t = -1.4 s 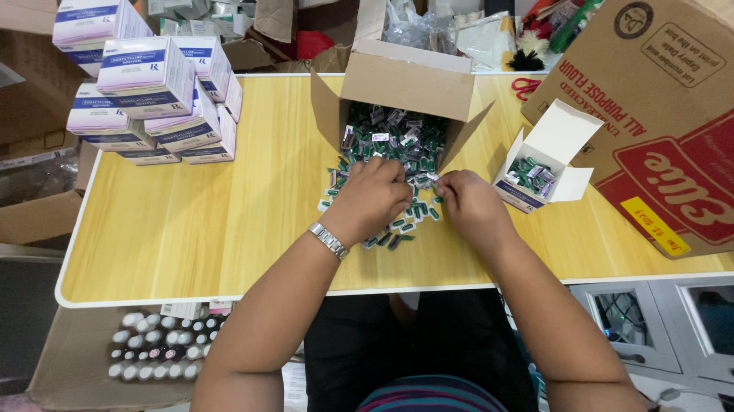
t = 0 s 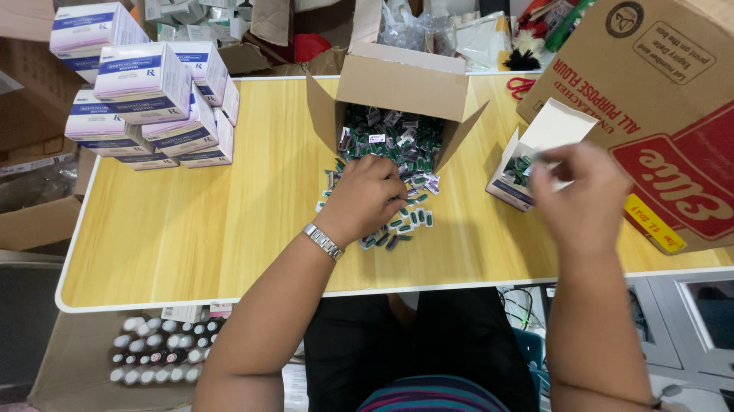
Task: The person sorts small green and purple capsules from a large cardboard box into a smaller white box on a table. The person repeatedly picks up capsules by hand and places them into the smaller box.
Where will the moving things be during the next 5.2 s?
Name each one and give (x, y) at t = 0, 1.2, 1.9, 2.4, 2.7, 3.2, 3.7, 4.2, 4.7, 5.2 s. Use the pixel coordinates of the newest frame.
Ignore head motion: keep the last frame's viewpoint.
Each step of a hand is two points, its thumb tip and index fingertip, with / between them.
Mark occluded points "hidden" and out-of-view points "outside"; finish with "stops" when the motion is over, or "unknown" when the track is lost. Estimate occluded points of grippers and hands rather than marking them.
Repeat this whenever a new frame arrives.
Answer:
open brown cardboard box of capsules: (397, 106) (397, 106) (397, 106) (397, 106) (397, 106) (397, 106) (399, 109) (407, 110) stops
green capsule blister packet: hidden (437, 197) (548, 168) hidden hidden hidden hidden hidden hidden hidden
left hand: (400, 206)/(400, 200) (398, 205)/(396, 200) (397, 206)/(393, 200) (402, 206)/(401, 198) (397, 205)/(395, 186) (383, 189)/(384, 179) (351, 144)/(333, 96) (363, 149)/(344, 98) (379, 207)/(318, 145) (395, 239)/(386, 201)
right hand: (538, 163)/(547, 158) (435, 202)/(438, 194) (541, 157)/(544, 157) (412, 208)/(409, 196) (413, 189)/(407, 180) (412, 206)/(410, 195) (415, 193)/(413, 185) (414, 203)/(414, 191) (417, 201)/(414, 193) (424, 197)/(422, 189)

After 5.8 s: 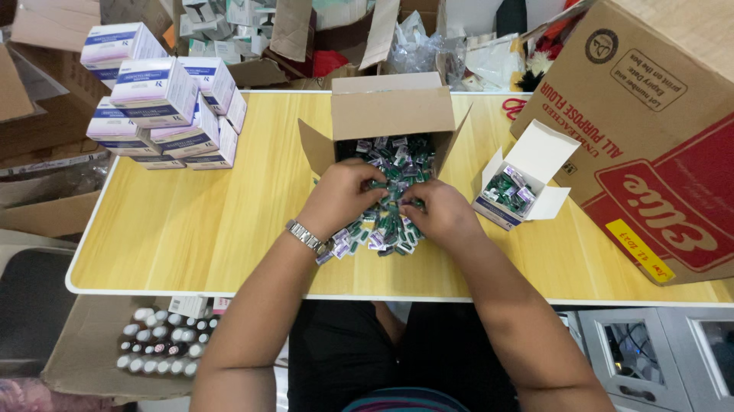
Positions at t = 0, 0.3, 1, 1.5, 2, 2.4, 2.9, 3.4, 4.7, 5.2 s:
green capsule blister packet: (403, 204) (410, 198) (514, 177) hidden hidden hidden hidden hidden hidden hidden
green capsule blister packet: hidden hidden (388, 183) (392, 189) (403, 188) (433, 182) hidden hidden hidden hidden
green capsule blister packet: hidden hidden hidden hidden hidden hidden hidden (388, 187) (393, 190) (435, 190)
left hand: (386, 196)/(383, 181) (385, 191)/(383, 178) (384, 185)/(390, 177) (383, 180)/(388, 172) (382, 182)/(384, 174) (383, 184)/(385, 177) (377, 182)/(385, 169) (377, 187)/(375, 182) stops
right hand: (402, 212)/(405, 200) (407, 204)/(411, 197) (510, 177)/(514, 172) (380, 209)/(407, 187) (392, 196)/(394, 187) (420, 186)/(429, 178) (432, 203)/(436, 192) (395, 199)/(401, 179) (385, 199)/(385, 174) (435, 200)/(438, 189)

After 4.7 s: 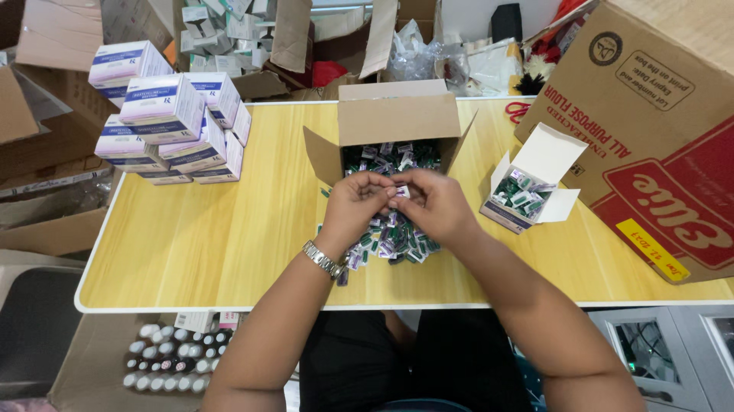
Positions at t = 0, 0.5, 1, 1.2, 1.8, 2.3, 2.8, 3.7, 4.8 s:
green capsule blister packet: (400, 192) (443, 191) (522, 184) hidden hidden hidden hidden hidden hidden
green capsule blister packet: hidden (394, 193) (385, 204) (385, 203) (387, 201) (516, 170) hidden hidden hidden
green capsule blister packet: hidden hidden hidden hidden hidden hidden (391, 191) (379, 200) (509, 169)
left hand: (391, 190)/(392, 187) (389, 187)/(395, 188) (385, 192)/(399, 180) (356, 161)/(397, 179) (351, 160)/(392, 164) (392, 214)/(389, 195) (388, 199)/(384, 188) (370, 191)/(394, 176) (388, 212)/(387, 203)
right hand: (393, 202)/(391, 177) (444, 201)/(445, 190) (516, 193)/(520, 159) (420, 229)/(409, 199) (397, 210)/(393, 196) (517, 178)/(522, 160) (390, 209)/(393, 182) (383, 216)/(377, 198) (495, 165)/(499, 163)

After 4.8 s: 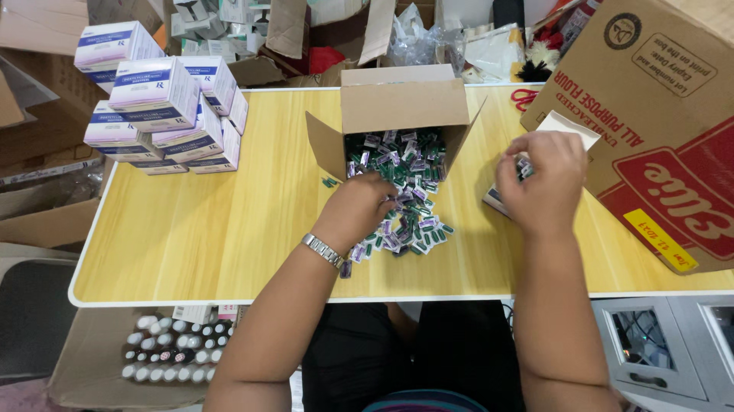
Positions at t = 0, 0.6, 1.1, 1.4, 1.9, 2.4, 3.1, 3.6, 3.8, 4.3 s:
green capsule blister packet: hidden (400, 185) (408, 189) (440, 183) (427, 212) (418, 204) (537, 171) hidden hidden hidden
green capsule blister packet: hidden hidden hidden hidden hidden hidden (443, 226) (438, 230) (447, 223) (530, 176)
left hand: (394, 206)/(393, 197) (395, 186)/(397, 180) (399, 185)/(394, 176) (407, 209)/(402, 194) (403, 222)/(399, 214) (402, 200)/(395, 195) stops
right hand: (506, 159)/(511, 157) (402, 195)/(398, 179) (402, 201)/(402, 184) (442, 182)/(435, 183) (424, 221)/(425, 212) (420, 211)/(420, 204) (535, 176)/(538, 152) (443, 237)/(435, 223) (450, 227)/(445, 220) (533, 183)/(535, 175)

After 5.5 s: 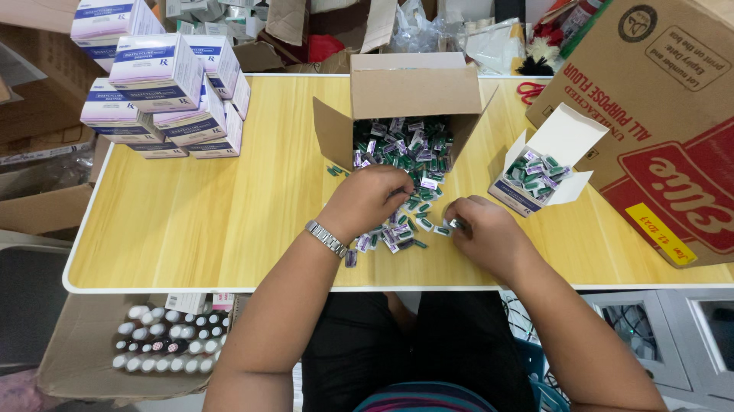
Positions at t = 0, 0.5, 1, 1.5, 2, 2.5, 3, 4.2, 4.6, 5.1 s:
green capsule blister packet: (451, 223) (452, 223) (457, 218) (456, 234) (538, 168) hidden hidden hidden hidden hidden
green capsule blister packet: (442, 231) (442, 231) (442, 231) (442, 231) (442, 231) (438, 225) (428, 197) (443, 204) (546, 164) hidden
green capsule blister packet: hidden hidden hidden hidden hidden hidden hidden hidden (445, 197) (430, 199)
left hand: (407, 195)/(407, 190) (407, 196)/(406, 191) (407, 195)/(406, 191) (406, 194)/(407, 189) (405, 199)/(404, 192) (410, 202)/(408, 194) (422, 212)/(416, 199) (410, 192)/(408, 189) stops
right hand: (458, 234)/(450, 219) (454, 225)/(452, 213) (460, 220)/(454, 208) (469, 232)/(458, 215) (536, 171)/(544, 157) (440, 224)/(446, 219) (432, 208)/(437, 206) (450, 208)/(452, 203) (553, 160)/(555, 161) (434, 207)/(429, 199)

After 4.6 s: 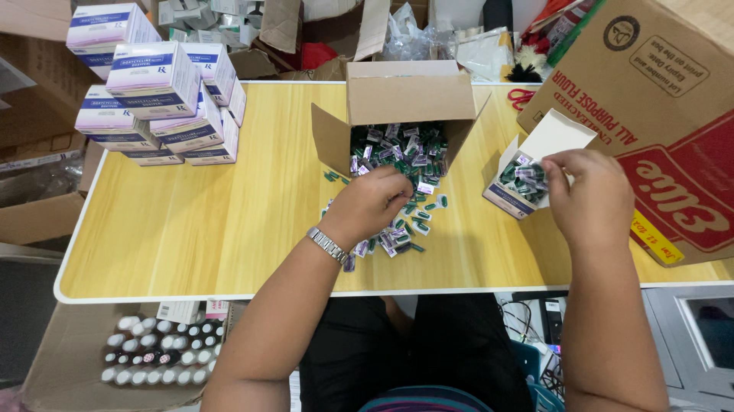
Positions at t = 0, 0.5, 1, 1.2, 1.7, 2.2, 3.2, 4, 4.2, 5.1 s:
green capsule blister packet: (442, 201) (426, 203) (438, 200) (435, 202) (428, 196) (435, 203) (459, 202) hidden hidden hidden
green capsule blister packet: hidden hidden hidden hidden hidden hidden hidden (419, 188) (423, 188) (436, 184)
right hand: (546, 164)/(548, 165) (430, 211)/(425, 203) (442, 205)/(443, 197) (439, 207)/(440, 200) (428, 207)/(425, 189) (441, 209)/(441, 189) (461, 206)/(463, 197) (421, 198)/(417, 184) (427, 200)/(429, 186) (435, 179)/(427, 176)

